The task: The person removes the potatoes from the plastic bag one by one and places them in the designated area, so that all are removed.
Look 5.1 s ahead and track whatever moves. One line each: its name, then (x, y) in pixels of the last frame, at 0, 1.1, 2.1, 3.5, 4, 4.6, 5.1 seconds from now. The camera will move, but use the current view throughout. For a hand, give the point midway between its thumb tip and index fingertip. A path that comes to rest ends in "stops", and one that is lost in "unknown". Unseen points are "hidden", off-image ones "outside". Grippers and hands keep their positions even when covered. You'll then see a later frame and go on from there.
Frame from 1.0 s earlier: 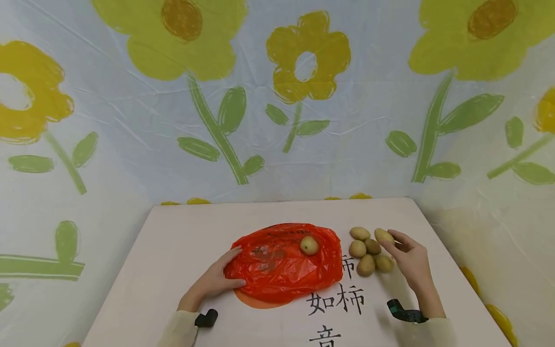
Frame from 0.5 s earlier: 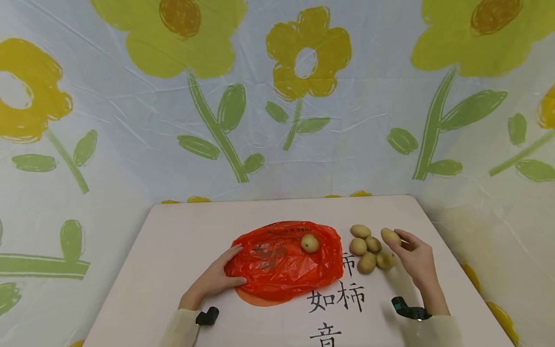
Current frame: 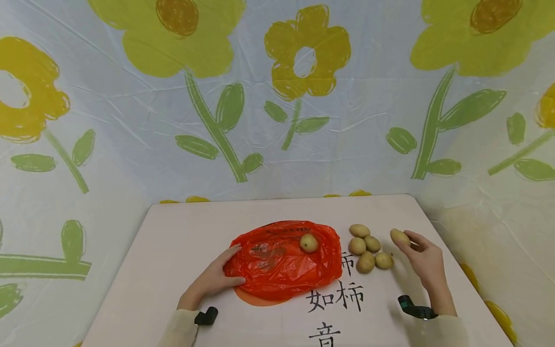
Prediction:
oblong yellow potato: (400, 237) (396, 247) (391, 247) stops
right hand: (403, 237) (400, 248) (394, 245) (398, 244) (390, 228) (361, 217) (329, 221)

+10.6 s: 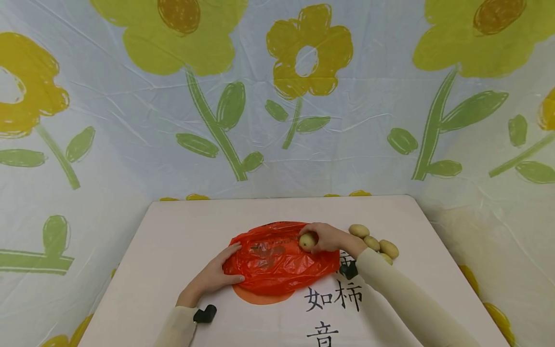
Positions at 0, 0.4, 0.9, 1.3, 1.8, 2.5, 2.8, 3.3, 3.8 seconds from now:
round yellow potato with a dark spot: (307, 242) (307, 241) (311, 229) (325, 214) (352, 214) (374, 225) (377, 229) stops
right hand: (307, 246) (305, 244) (310, 232) (325, 216) (352, 215) (374, 226) (378, 231) stops

